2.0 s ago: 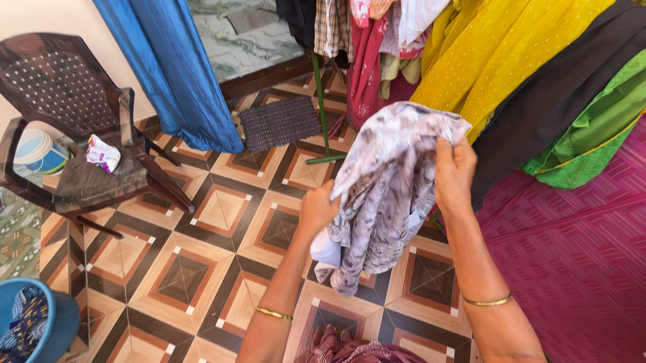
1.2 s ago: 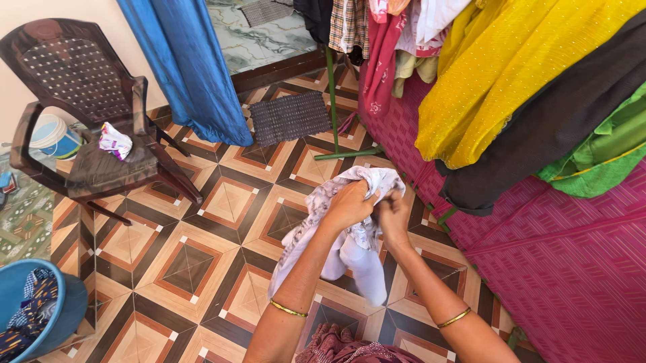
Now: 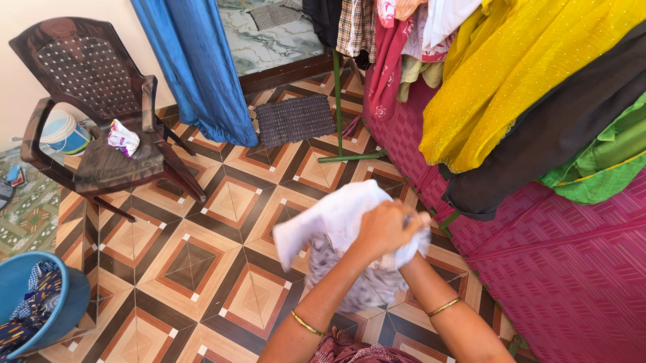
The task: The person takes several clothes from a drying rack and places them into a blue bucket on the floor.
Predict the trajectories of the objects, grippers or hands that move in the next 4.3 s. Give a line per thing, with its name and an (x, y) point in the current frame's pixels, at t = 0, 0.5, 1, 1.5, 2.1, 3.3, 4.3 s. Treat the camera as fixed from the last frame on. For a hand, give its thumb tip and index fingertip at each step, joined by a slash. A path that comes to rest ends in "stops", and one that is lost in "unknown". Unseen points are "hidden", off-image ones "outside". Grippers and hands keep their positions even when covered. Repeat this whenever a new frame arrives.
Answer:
white and lilac floral shirt: (345, 240) (365, 223) (384, 216) (389, 228) (388, 244) (389, 253) (362, 210)
left hand: (427, 222)/(414, 221) (384, 208)/(367, 178) (375, 205)/(379, 195) (371, 177)/(371, 172) (431, 230)/(440, 225) (397, 198)/(390, 176) (326, 193)/(333, 180)
right hand: (410, 208)/(399, 200) (390, 175)/(366, 169) (388, 184)/(384, 187) (396, 172)/(390, 174) (401, 199)/(386, 197) (390, 211)/(374, 205) (424, 161)/(424, 157)

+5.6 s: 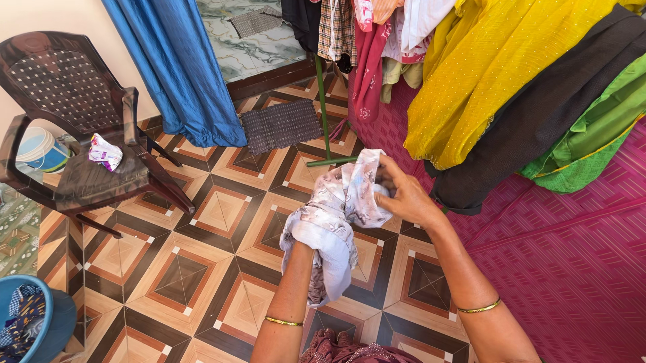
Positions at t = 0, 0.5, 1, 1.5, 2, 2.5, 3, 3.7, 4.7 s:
white and lilac floral shirt: (335, 217) (337, 217) (354, 213) (382, 221) (379, 227) (363, 206) (364, 218) (361, 215) (363, 230)
left hand: (330, 205)/(339, 198) (314, 203)/(322, 197) (321, 222)/(330, 218) (366, 199)/(352, 161) (380, 181)/(375, 168) (360, 178)/(353, 152) (372, 172)/(359, 167) (351, 168)/(356, 147) (345, 185)/(350, 171)
right hand: (378, 195)/(376, 157) (388, 191)/(389, 161) (413, 147)/(417, 148) (392, 176)/(392, 173) (404, 174)/(408, 162) (435, 138)/(435, 130) (404, 158)/(420, 144) (409, 167)/(402, 171) (414, 176)/(419, 164)

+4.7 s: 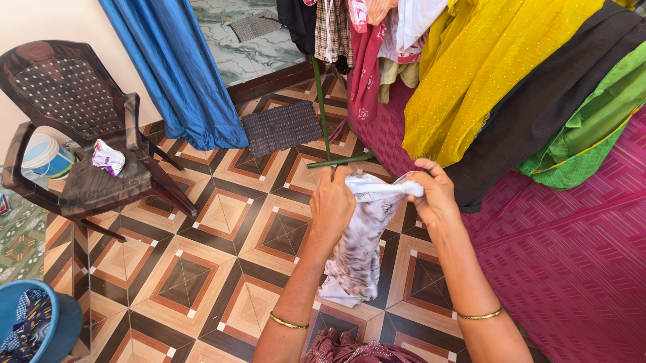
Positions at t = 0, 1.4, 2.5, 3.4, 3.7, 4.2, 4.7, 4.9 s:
white and lilac floral shirt: (361, 230) (365, 211) (400, 202) (371, 194) (379, 192) (388, 176) (419, 177) (437, 169)
left hand: (343, 186)/(348, 171) (342, 195)/(344, 194) (364, 222)/(363, 206) (353, 180)/(359, 166) (374, 207)/(378, 183) (375, 239)/(346, 201) (334, 197)/(344, 190) (355, 226)/(343, 203)
right hand: (412, 175)/(416, 164) (398, 190)/(451, 140) (423, 193)/(431, 179) (378, 204)/(384, 179) (380, 197)/(390, 167) (418, 160)/(410, 152) (472, 158)/(494, 141) (506, 150)/(520, 139)

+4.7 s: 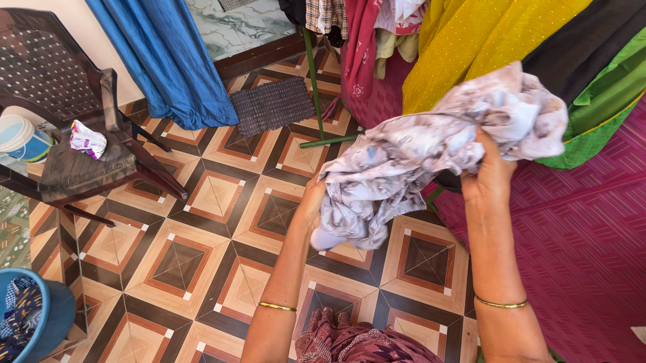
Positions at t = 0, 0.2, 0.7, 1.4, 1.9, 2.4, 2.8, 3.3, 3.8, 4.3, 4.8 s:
white and lilac floral shirt: (419, 151) (438, 142) (431, 144) (343, 185) (382, 149) (407, 140) (421, 165) (353, 217) (352, 225) (345, 236) (348, 229)
left hand: (331, 174)/(342, 167) (353, 203)/(341, 180) (314, 177)/(319, 164) (375, 187)/(383, 165) (358, 228)/(340, 190) (363, 216)/(356, 195) (353, 189)/(361, 177) (361, 156)/(364, 150) (359, 175)/(359, 157) (352, 180)/(364, 160) (332, 165)/(338, 148)
right hand: (475, 129)/(498, 110) (511, 120)/(526, 108) (501, 119)/(525, 111) (353, 200)/(363, 167) (413, 126)/(398, 123) (450, 117)/(436, 110) (441, 142)/(442, 140) (394, 162)/(377, 169) (384, 165)/(382, 152) (366, 193)/(363, 175) (375, 175)/(388, 176)

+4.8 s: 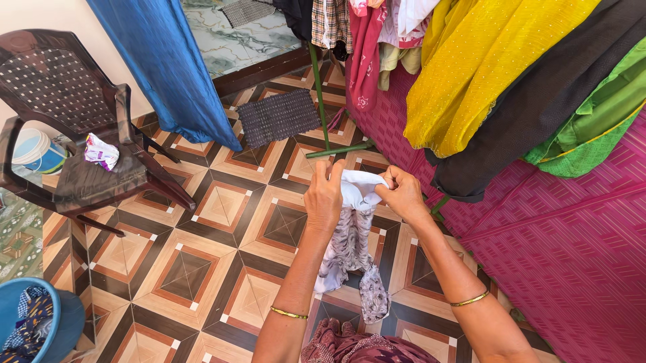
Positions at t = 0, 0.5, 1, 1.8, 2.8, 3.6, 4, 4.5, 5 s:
white and lilac floral shirt: (351, 240) (351, 240) (359, 242) (356, 239) (361, 242) (366, 202) (364, 223) (393, 182) (375, 206)
left hand: (336, 177)/(342, 160) (336, 177)/(342, 163) (364, 189)/(374, 193) (360, 176)/(349, 171) (371, 195)/(370, 175) (348, 210)/(345, 201) (357, 179)/(366, 166) (376, 226)/(354, 197) (355, 170)/(356, 158)
right hand: (378, 186)/(391, 187) (369, 206)/(365, 198) (394, 172)/(394, 165) (397, 177)/(393, 168) (387, 178)/(375, 174) (437, 143)/(428, 130) (375, 209)/(379, 191) (415, 147)/(415, 134) (389, 207)/(387, 170)

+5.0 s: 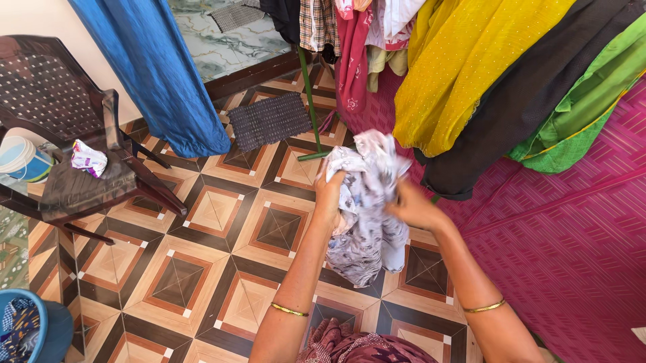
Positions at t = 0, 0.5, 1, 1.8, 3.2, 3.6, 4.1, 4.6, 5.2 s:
white and lilac floral shirt: (366, 207) (360, 196) (380, 162) (369, 186) (391, 187) (360, 192) (278, 206) (169, 251) (53, 311)
left hand: (346, 171)/(347, 159) (380, 205)/(355, 158) (362, 205)/(352, 191) (349, 191)/(343, 185) (354, 216)/(351, 192) (346, 221)/(327, 198) (260, 241)/(245, 220) (152, 299)/(141, 277) outside/(35, 356)
right hand: (381, 207)/(377, 171) (377, 180)/(381, 161) (405, 167)/(390, 159) (394, 194)/(383, 181) (395, 196)/(401, 180) (363, 204)/(368, 185) (285, 218)/(298, 181) (183, 263)/(193, 218) (79, 316)/(76, 269)

